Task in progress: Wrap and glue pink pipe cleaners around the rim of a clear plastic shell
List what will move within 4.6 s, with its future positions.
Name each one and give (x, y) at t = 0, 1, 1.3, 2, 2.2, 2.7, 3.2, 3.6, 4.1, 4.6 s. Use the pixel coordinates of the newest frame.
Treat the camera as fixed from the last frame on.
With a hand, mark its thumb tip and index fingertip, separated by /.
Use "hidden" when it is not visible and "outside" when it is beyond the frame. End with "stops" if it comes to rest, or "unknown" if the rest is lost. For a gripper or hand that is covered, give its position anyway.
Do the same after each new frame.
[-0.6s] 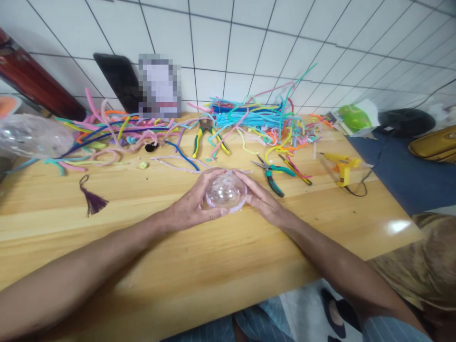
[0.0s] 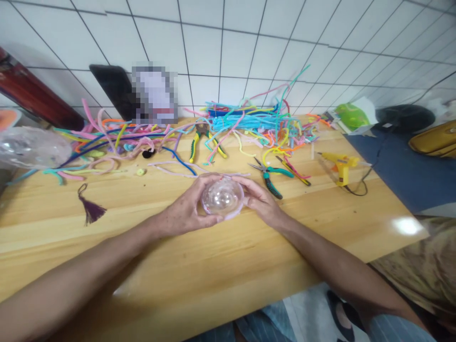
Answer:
right hand: (240, 200)/(229, 179) (236, 207)/(232, 182) (235, 206)/(236, 188) (238, 209)/(239, 184) (238, 207)/(238, 184) (240, 203)/(238, 183) (241, 205)/(239, 185) stops

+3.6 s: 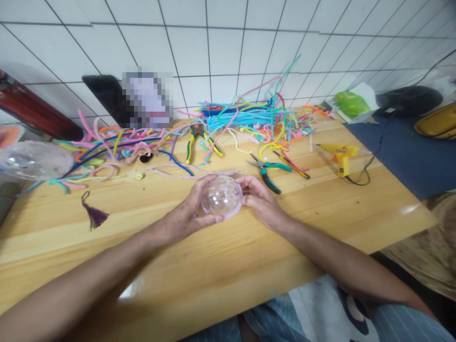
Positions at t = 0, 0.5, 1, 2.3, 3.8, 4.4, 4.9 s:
clear plastic shell with pink pipe cleaner rim: (222, 197) (221, 197) (222, 197) (223, 198) (224, 195) (226, 193) (230, 189)
left hand: (222, 219)/(219, 177) (220, 221)/(220, 175) (219, 220)/(220, 176) (221, 219)/(220, 175) (215, 216)/(216, 174) (213, 212)/(215, 172) (216, 201)/(216, 181)
right hand: (239, 201)/(236, 186) (239, 198)/(237, 186) (240, 196)/(237, 186) (235, 204)/(234, 185) (237, 203)/(232, 177) (239, 199)/(235, 175) (246, 194)/(239, 170)

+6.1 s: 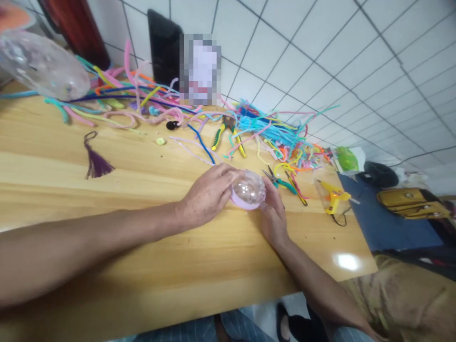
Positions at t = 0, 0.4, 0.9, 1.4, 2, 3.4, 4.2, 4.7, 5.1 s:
yellow hot glue gun: (334, 195) (334, 195) (334, 195) (334, 195) (334, 195) (338, 195) (339, 201) (292, 212) (286, 214)
left hand: (230, 186)/(246, 177) (248, 207)/(247, 167) (242, 203)/(249, 172) (244, 205)/(248, 169) (241, 204)/(244, 169) (241, 207)/(246, 171) (241, 203)/(244, 166) (242, 202)/(249, 165) (241, 204)/(248, 165)
right hand: (257, 201)/(261, 179) (254, 202)/(259, 178) (252, 203)/(258, 181) (251, 203)/(259, 184) (253, 204)/(258, 186) (329, 202)/(339, 207) (320, 207)/(316, 204) (287, 219)/(285, 216) (282, 220)/(278, 215)

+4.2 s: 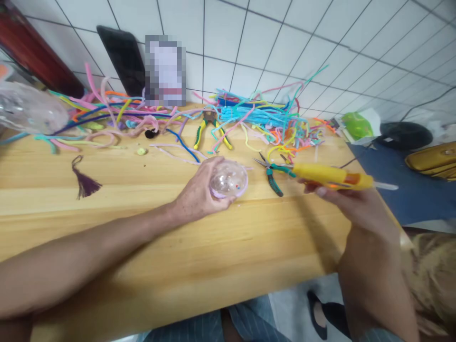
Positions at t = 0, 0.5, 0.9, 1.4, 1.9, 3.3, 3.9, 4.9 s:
yellow hot glue gun: (332, 176) (283, 196) (275, 200) (270, 202) (270, 205) (275, 203) (275, 202) (328, 178)
right hand: (310, 187)/(309, 184) (277, 205)/(277, 203) (271, 207)/(268, 203) (268, 208)/(265, 205) (269, 208)/(268, 208) (273, 208)/(272, 207) (273, 206)/(272, 206) unknown

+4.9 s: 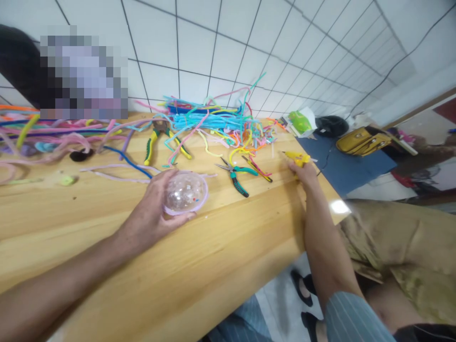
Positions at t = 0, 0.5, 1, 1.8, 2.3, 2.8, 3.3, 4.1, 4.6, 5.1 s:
clear plastic shell with pink pipe cleaner rim: (185, 193) (186, 194) (184, 195) (184, 197) (189, 195) (184, 195) (187, 196) (197, 193) (196, 195) (201, 192)
yellow hot glue gun: (284, 171) (297, 161) stops
left hand: (191, 206)/(180, 170) (190, 210)/(181, 170) (187, 212)/(181, 169) (181, 212)/(175, 169) (191, 222)/(186, 172) (190, 223)/(171, 166) (193, 204)/(186, 169) (205, 213)/(192, 168) (207, 218)/(194, 168) (207, 208)/(200, 168)

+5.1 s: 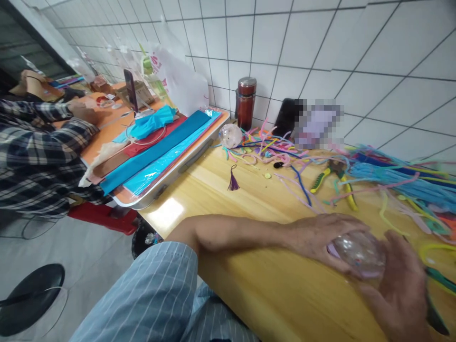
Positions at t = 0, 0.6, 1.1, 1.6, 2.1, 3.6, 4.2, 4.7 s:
left hand: (359, 277)/(372, 231) (347, 288)/(369, 225) (352, 280)/(378, 237) (353, 280)/(380, 232) (351, 276)/(381, 235) (348, 278)/(373, 228) stops

